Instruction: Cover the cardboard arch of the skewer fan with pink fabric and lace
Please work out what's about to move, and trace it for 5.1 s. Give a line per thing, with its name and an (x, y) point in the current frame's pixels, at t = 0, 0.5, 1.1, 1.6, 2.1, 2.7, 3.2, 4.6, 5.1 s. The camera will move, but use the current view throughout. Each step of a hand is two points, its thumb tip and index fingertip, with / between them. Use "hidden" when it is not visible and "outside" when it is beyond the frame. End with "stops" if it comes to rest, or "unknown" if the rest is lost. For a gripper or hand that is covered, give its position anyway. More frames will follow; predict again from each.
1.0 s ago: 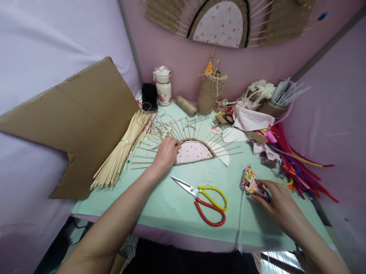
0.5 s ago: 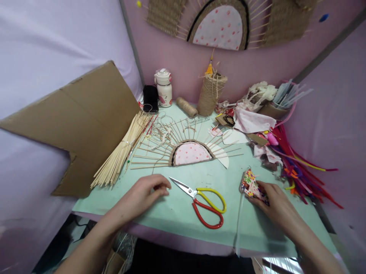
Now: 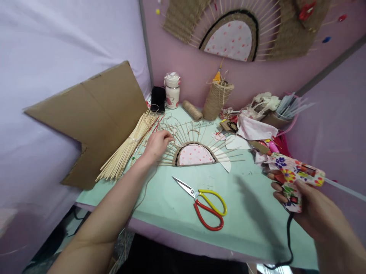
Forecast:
floral hot glue gun: (240, 178) (224, 161) (231, 160) (225, 154) (213, 148) (210, 146) (208, 142) stops
cream lace strip: (168, 137) (167, 135) (166, 175) (166, 176) (165, 179) (168, 170) (169, 169) stops
left hand: (177, 137)/(178, 139) (173, 133)/(172, 135) (166, 167)/(159, 165) (182, 150)/(185, 148) (187, 146)/(189, 145) (194, 137)/(193, 140) stops

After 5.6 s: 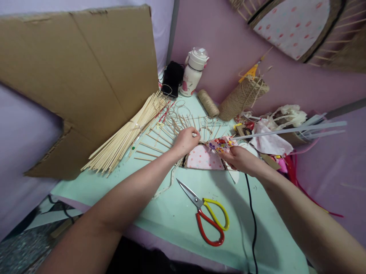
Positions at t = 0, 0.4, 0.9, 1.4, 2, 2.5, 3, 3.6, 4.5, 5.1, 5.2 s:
floral hot glue gun: (221, 145) (220, 146) (218, 146) (216, 145) (213, 146) (211, 150) (263, 198) (259, 214) stops
cream lace strip: (174, 167) (175, 167) (176, 167) (176, 167) (177, 166) (177, 166) (176, 164) (172, 171) (194, 142) stops
left hand: (204, 136)/(206, 136) (204, 136)/(206, 136) (201, 136)/(204, 136) (199, 137)/(203, 137) (197, 137)/(201, 137) (197, 137)/(201, 137) (199, 139)/(202, 136) (196, 140)/(198, 142) (196, 148)/(196, 150) stops
right hand: (225, 151)/(238, 163) (224, 151)/(237, 163) (221, 151)/(234, 162) (216, 151)/(232, 160) (214, 152)/(229, 161) (214, 156)/(229, 168) (273, 203)/(269, 201) (265, 203)/(263, 187) (218, 146)/(211, 144) (218, 146)/(212, 143) (219, 145)/(214, 141)

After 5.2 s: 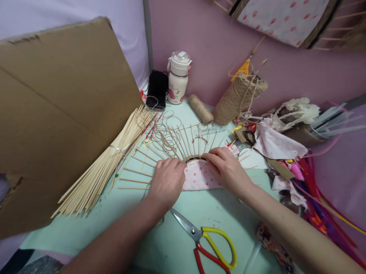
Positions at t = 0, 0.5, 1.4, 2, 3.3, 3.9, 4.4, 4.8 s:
cream lace strip: (187, 159) (186, 160) (186, 160) (185, 161) (195, 155) (190, 154) (190, 154) (191, 157)
left hand: (189, 169)/(191, 169) (188, 170)/(191, 169) (188, 170)/(190, 170) (189, 170)/(191, 169) (195, 170)/(205, 156) (192, 169)/(198, 151) stops
right hand: (215, 161)/(208, 156) (210, 162)/(205, 159) (207, 165)/(200, 161) (202, 166)/(194, 162) (217, 168)/(206, 160) (207, 166)/(196, 159) (203, 169)/(191, 160) (225, 163)/(217, 151)

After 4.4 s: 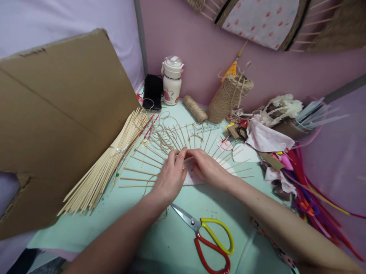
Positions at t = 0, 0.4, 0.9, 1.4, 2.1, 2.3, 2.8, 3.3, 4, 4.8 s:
floral hot glue gun: (268, 237) (268, 237) (268, 237) (268, 237) (268, 237) (268, 237) (268, 237) (268, 237) (268, 237) (282, 220)
cream lace strip: (186, 151) (188, 154) (188, 153) (187, 151) (188, 153) (192, 152) (190, 152) (184, 154) (167, 188) (167, 192)
left hand: (189, 166)/(193, 148) (189, 166)/(193, 147) (189, 165)/(194, 148) (189, 165)/(194, 148) (188, 165)/(194, 145) (189, 166)/(198, 145) (189, 165)/(197, 144) (187, 166)/(191, 140) (174, 167)/(177, 162) (176, 167)/(182, 162)
right hand: (200, 165)/(188, 157) (220, 157)/(212, 146) (218, 165)/(207, 151) (205, 161)/(194, 151) (224, 157)/(219, 146) (224, 162)/(220, 151) (216, 157)/(210, 145) (217, 156)/(211, 144) (281, 246)/(285, 228) (291, 240)/(284, 236)

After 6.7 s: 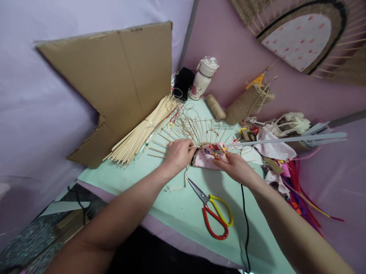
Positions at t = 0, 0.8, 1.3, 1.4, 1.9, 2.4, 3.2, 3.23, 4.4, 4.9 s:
left hand: (201, 146)/(199, 149) (200, 146)/(199, 150) (199, 146)/(198, 150) (199, 146)/(199, 150) (199, 146)/(199, 150) (199, 147)/(199, 150) (200, 147)/(199, 151) (200, 147)/(199, 151) (200, 149)/(201, 147) (258, 148)/(254, 151)
right hand: (221, 158)/(226, 164) (221, 158)/(228, 164) (219, 159)/(228, 166) (220, 159)/(228, 166) (220, 159)/(226, 166) (218, 161)/(230, 168) (219, 162)/(223, 166) (219, 162)/(223, 166) (217, 164)/(220, 167) (217, 167)/(227, 170)

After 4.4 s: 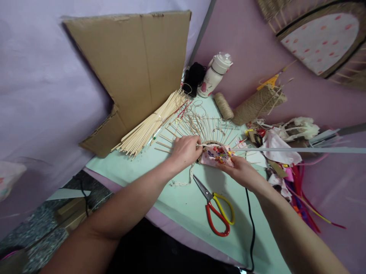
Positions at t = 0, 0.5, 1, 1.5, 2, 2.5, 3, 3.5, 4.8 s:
left hand: (207, 146)/(207, 144) (270, 149)/(264, 151) (262, 147)/(261, 150) (207, 143)/(207, 138) (202, 144)/(206, 147) stops
right hand: (223, 162)/(225, 166) (225, 165)/(233, 169) (227, 165)/(235, 168) (228, 160)/(234, 164) (225, 158)/(230, 162) (224, 159)/(230, 163) (224, 160)/(231, 165) (223, 162)/(233, 168) (223, 164)/(233, 170)

